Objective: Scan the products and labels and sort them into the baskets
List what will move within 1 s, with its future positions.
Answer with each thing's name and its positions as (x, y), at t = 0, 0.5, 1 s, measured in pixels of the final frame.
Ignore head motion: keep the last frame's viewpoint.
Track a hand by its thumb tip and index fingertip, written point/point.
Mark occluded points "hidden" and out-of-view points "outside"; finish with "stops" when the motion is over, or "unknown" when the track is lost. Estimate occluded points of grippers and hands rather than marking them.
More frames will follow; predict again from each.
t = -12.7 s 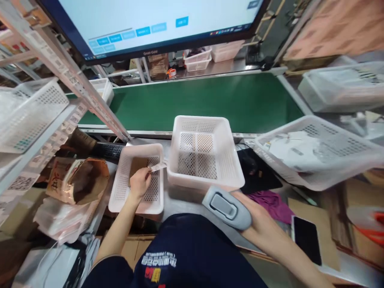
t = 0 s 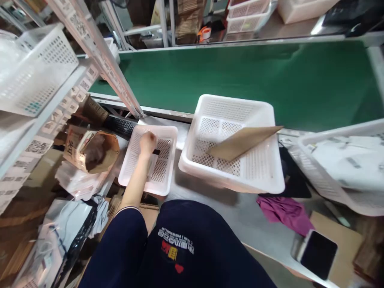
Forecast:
left hand: (156, 139)/(157, 140) (146, 164)/(145, 165) (148, 150)/(149, 151)

